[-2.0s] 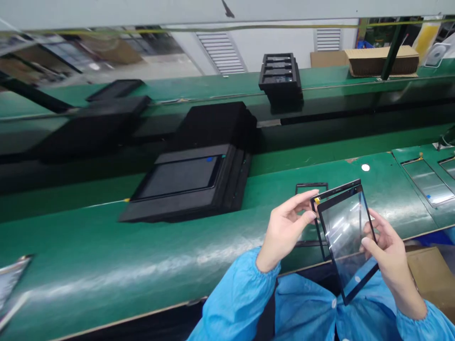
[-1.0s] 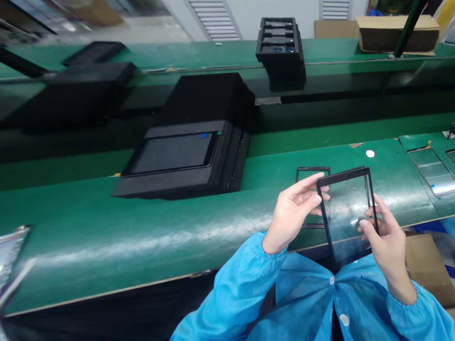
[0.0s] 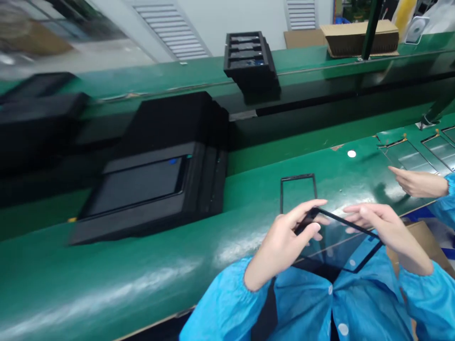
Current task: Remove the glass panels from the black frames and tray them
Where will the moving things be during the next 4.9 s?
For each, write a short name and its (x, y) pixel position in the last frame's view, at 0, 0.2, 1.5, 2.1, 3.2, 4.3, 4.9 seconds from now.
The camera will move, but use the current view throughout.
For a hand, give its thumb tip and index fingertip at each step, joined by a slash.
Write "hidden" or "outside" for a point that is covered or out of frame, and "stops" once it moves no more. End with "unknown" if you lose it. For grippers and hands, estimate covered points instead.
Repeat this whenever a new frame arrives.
black-bordered glass panel: (340, 241) (332, 230) (339, 242) (336, 241) (339, 236) (107, 142) (144, 143)
thin black plastic frame: (340, 241) (332, 230) (339, 242) (336, 241) (339, 236) (107, 142) (144, 144)
thin black plastic frame: (299, 200) (299, 200) (299, 200) (299, 200) (299, 200) (299, 200) (292, 212)
black-bordered glass panel: (407, 161) (407, 161) (407, 161) (407, 161) (407, 161) (407, 161) (365, 199)
left hand: (322, 223)/(327, 203) (305, 213)/(300, 201) (335, 222)/(346, 211) (324, 211)/(328, 215) (328, 219)/(334, 209) (85, 116)/(72, 116) (287, 182)/(285, 175)
right hand: (355, 209)/(343, 212) (373, 203)/(362, 215) (354, 215)/(345, 199) (365, 199)/(354, 220) (359, 215)/(355, 213) (339, 205)/(333, 204) (365, 221)/(361, 203)

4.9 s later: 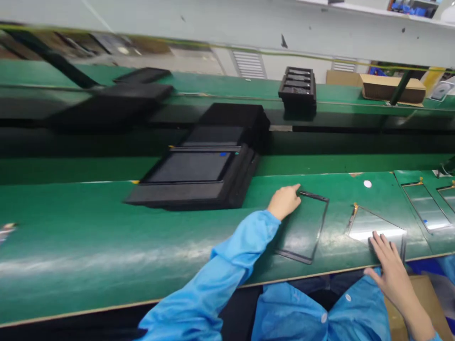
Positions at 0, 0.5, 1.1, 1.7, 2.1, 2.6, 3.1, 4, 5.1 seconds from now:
thin black plastic frame: (304, 226) (319, 232) (340, 235) (342, 245) (341, 246) (339, 244) (335, 241) (339, 248) (340, 258)
black-bordered glass panel: (377, 232) (391, 249) (346, 249) (336, 240) (335, 239) (341, 245) (341, 244) (331, 239) (363, 230)
left hand: (304, 197)/(303, 190) (306, 209)/(306, 193) (322, 224)/(323, 207) (322, 225)/(321, 208) (321, 224)/(319, 207) (321, 224)/(320, 207) (321, 224)/(319, 207) (319, 224)/(318, 208) (321, 236)/(320, 223)
right hand: (370, 258)/(369, 237) (410, 260)/(406, 252) (360, 249)/(367, 229) (359, 249)/(367, 229) (357, 251)/(366, 229) (359, 251)/(366, 229) (359, 252)/(368, 231) (355, 249)/(362, 229) (365, 227)/(362, 224)

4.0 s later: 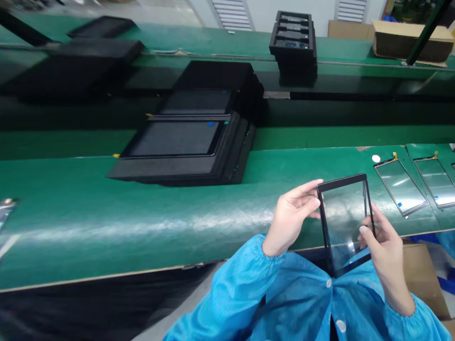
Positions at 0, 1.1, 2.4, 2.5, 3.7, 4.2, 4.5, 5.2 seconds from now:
thin black plastic frame: (345, 224) (347, 235) (343, 229) (345, 233) (353, 250) (344, 231) (348, 230) (339, 248)
black-bordered glass panel: (348, 225) (347, 235) (343, 229) (345, 233) (353, 250) (344, 231) (348, 230) (339, 248)
left hand: (323, 200)/(321, 183) (326, 212)/(324, 198) (323, 207)/(325, 191) (333, 212)/(342, 202) (343, 229)/(347, 198) (322, 204)/(316, 198) (332, 209)/(339, 198) (325, 194)/(329, 201)
right hand: (361, 224)/(368, 205) (375, 204)/(371, 200) (380, 219)/(376, 213) (375, 221)/(370, 215) (353, 216)/(347, 231) (391, 215)/(378, 206) (379, 216)/(375, 212) (371, 228)/(367, 223)

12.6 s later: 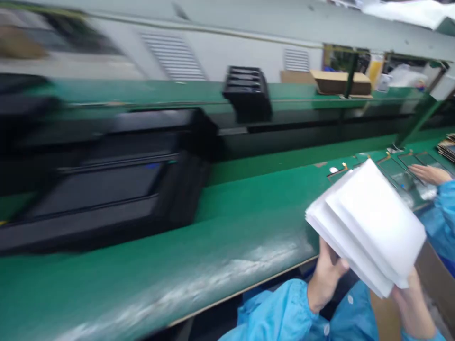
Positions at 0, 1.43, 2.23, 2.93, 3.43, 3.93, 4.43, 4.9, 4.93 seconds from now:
stack of white foam sleeves: (375, 218) (206, 194) (204, 197) (302, 202) (295, 210) (299, 209) (301, 198) (295, 184) (294, 182)
stack of white foam sleeves: (345, 242) (215, 240) (207, 215) stops
left hand: (340, 265)/(327, 223) (197, 200)/(201, 189) (177, 196)/(163, 177) (291, 204)/(273, 173) (280, 205)/(274, 203) (280, 194)/(282, 198) (274, 177)/(275, 180) (258, 152)/(256, 154) (256, 150)/(254, 153)
right hand: (390, 256)/(386, 238) (241, 194)/(244, 176) (238, 195)/(243, 166) (346, 200)/(335, 173) (343, 189)/(335, 185) (338, 178)/(337, 184) (340, 166)/(334, 175) (309, 241)/(329, 179) (306, 237)/(328, 180)

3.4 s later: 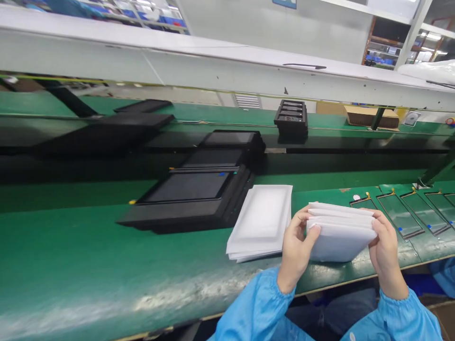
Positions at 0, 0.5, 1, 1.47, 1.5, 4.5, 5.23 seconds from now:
stack of white foam sleeves: (340, 232) (344, 232) (349, 223) (334, 208) (333, 206) (35, 314) (35, 314)
stack of white foam sleeves: (261, 221) (261, 221) (261, 221) (261, 221) (261, 221) (265, 221) (252, 240)
stack of black plastic frames: hidden hidden (332, 258) (322, 257) (317, 253) (330, 225) (330, 225)
left hand: (318, 224)/(311, 221) (319, 214)/(319, 218) (319, 200)/(319, 202) (310, 177)/(307, 178) (310, 176)/(306, 177) (257, 225)/(253, 214) (247, 250)/(241, 209)
right hand: (373, 219)/(365, 214) (370, 209)/(367, 214) (376, 200)/(368, 205) (335, 265)/(357, 206) (331, 261)/(356, 207) (275, 223)/(283, 211) (342, 239)/(339, 233)

